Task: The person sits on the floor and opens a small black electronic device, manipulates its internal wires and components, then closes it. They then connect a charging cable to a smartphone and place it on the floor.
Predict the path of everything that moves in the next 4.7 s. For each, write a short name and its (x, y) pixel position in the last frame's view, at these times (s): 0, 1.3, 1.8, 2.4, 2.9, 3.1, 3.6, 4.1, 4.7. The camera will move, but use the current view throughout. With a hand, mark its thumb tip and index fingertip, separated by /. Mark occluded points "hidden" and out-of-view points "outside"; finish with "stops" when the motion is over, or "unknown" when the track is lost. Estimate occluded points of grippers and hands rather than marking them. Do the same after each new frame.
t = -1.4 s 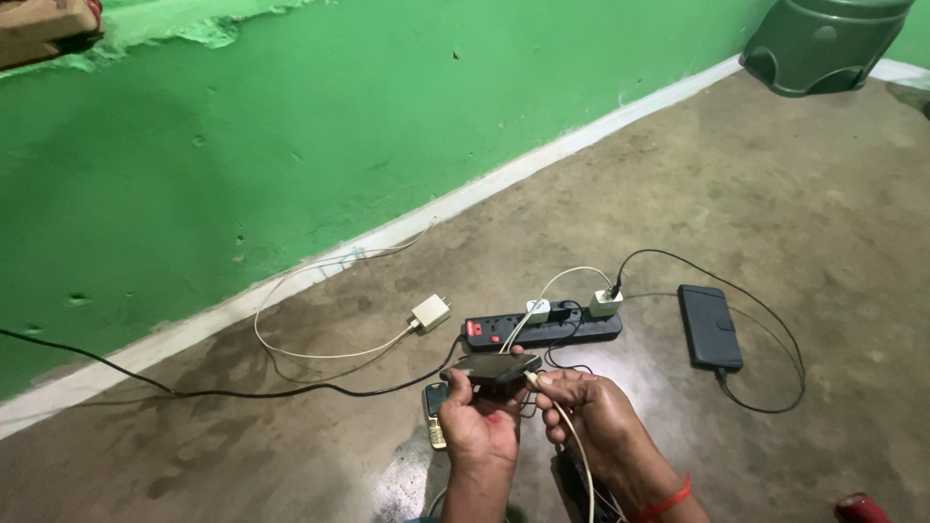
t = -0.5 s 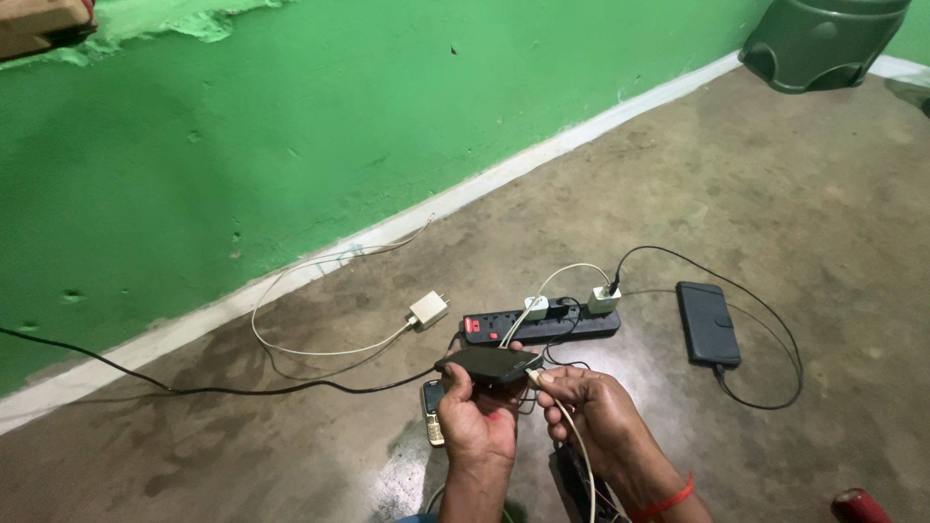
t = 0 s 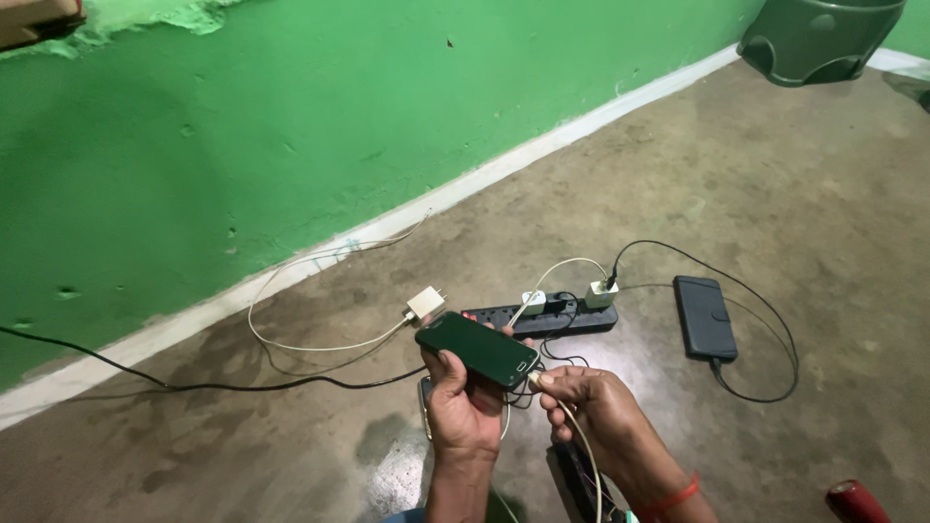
black smartphone: (477, 349) (473, 346) (478, 346) (478, 348) (476, 348) (480, 351) (479, 346) (472, 342) (462, 328)
white charging cable: (586, 443) (582, 465) (591, 472) (591, 476) (587, 472) (586, 475) (581, 467) (581, 518) (572, 472)
left hand: (440, 354)/(434, 316) (441, 363)/(425, 291) (446, 365)/(429, 290) (450, 367)/(429, 290) (444, 367)/(429, 291) (443, 366)/(432, 290) (451, 361)/(433, 291) (459, 352)/(434, 297) (442, 347)/(415, 298)
right hand: (548, 383)/(543, 386) (545, 394)/(541, 400) (548, 394)/(542, 406) (547, 395)/(543, 406) (544, 397)/(539, 407) (548, 391)/(534, 407) (556, 374)/(558, 343) (489, 406)/(499, 304) (482, 375)/(497, 293)

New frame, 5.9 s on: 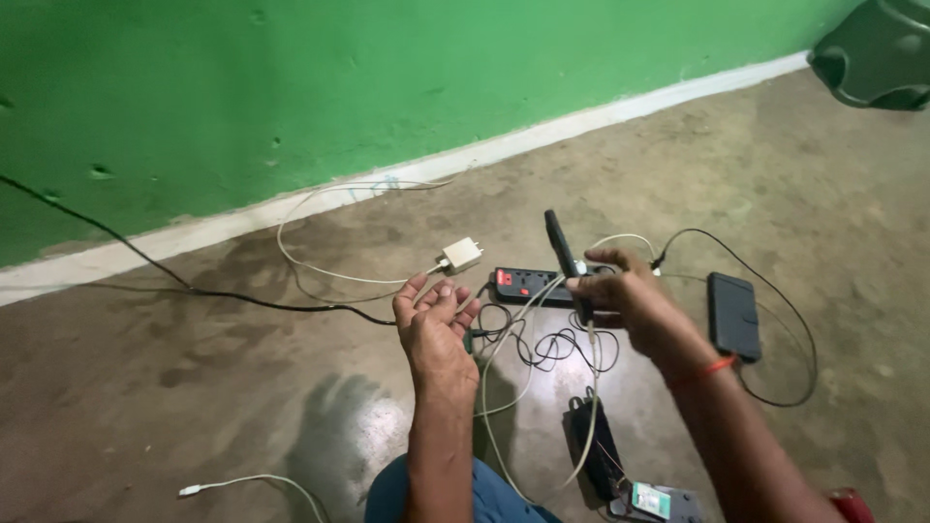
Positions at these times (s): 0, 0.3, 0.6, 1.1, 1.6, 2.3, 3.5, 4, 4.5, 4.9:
black smartphone: (567, 261) (608, 288) (633, 315) (642, 332) (652, 339) (656, 334) (650, 339) stops
white charging cable: (589, 436) (580, 441) (579, 449) (582, 448) (590, 443) (588, 409) (603, 386) (619, 397) (615, 413) (690, 431)
black electronic device with wired battery and cover: (597, 447) (597, 447) (597, 447) (597, 447) (597, 447) (597, 447) (597, 447) (616, 441) (649, 466) (684, 459)
left hand: (446, 288)/(424, 276) (466, 292)/(447, 275) (484, 296)/(466, 276) (559, 399)/(549, 370) (564, 467)/(568, 468) (558, 413)/(561, 401) (547, 394)/(559, 378) (543, 398)/(557, 379) (539, 408)/(553, 384) (627, 458)/(594, 403)
right hand: (573, 284)/(587, 259) (607, 305)/(627, 289) (618, 327)/(646, 322) (625, 332)/(633, 341) (633, 342)/(678, 361) (630, 343)/(677, 356) (663, 402)/(679, 397) (589, 477)/(627, 420) (623, 504)/(650, 441) (642, 492)/(674, 433)

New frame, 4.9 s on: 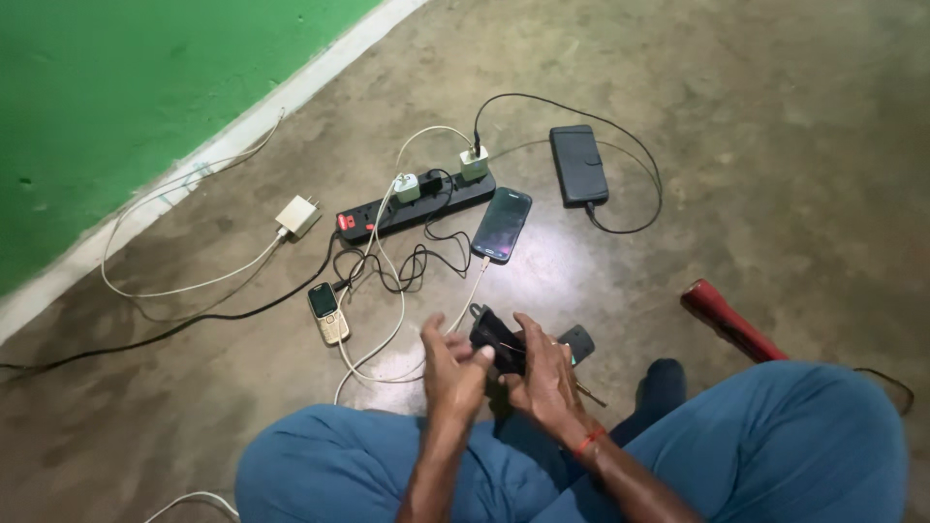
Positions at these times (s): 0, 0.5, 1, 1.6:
black electronic device with wired battery and cover: (500, 344) (500, 343) (503, 353) (516, 397)
left hand: (485, 353)/(445, 315) (492, 341)/(496, 333) (479, 338)/(497, 327) (483, 394)/(510, 365)
right hand: (508, 376)/(519, 314) (509, 378)/(519, 308) (564, 336)/(565, 325) (605, 402)/(616, 379)

